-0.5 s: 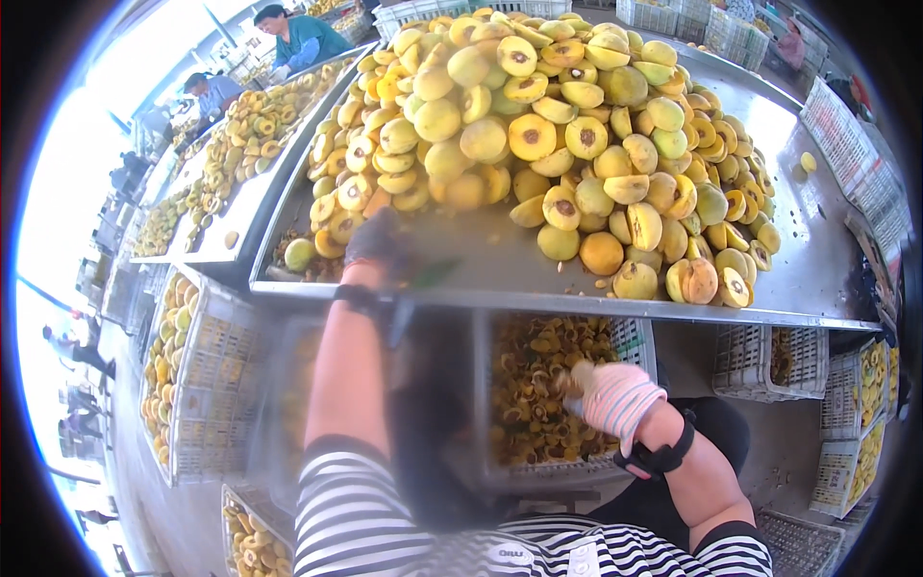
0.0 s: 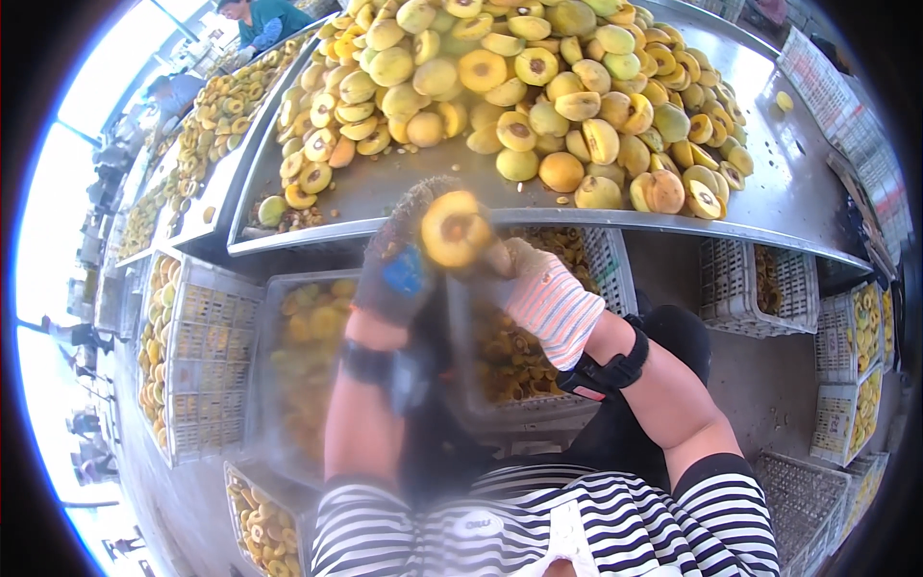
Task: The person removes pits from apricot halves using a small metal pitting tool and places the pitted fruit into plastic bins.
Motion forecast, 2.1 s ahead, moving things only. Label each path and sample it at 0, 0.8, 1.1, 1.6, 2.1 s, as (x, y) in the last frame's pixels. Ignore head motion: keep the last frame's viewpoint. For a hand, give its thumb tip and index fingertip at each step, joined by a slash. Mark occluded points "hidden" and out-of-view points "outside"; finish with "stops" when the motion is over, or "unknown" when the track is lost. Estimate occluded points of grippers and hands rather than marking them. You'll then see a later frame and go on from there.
yellow apricot half: (456, 229) (481, 236) (478, 240) (487, 231) (480, 242)
small metal pitting tool: (495, 257) (509, 244) (507, 248) (514, 244) (503, 265)
left hand: (439, 239)/(440, 192) (467, 235)/(462, 195) (465, 234)/(470, 200) (476, 236)/(479, 202) (489, 237)/(480, 211)
right hand: (486, 289)/(481, 277) (533, 272)/(534, 253) (515, 260)/(532, 257) (518, 262)/(533, 256) (506, 302)/(508, 286)

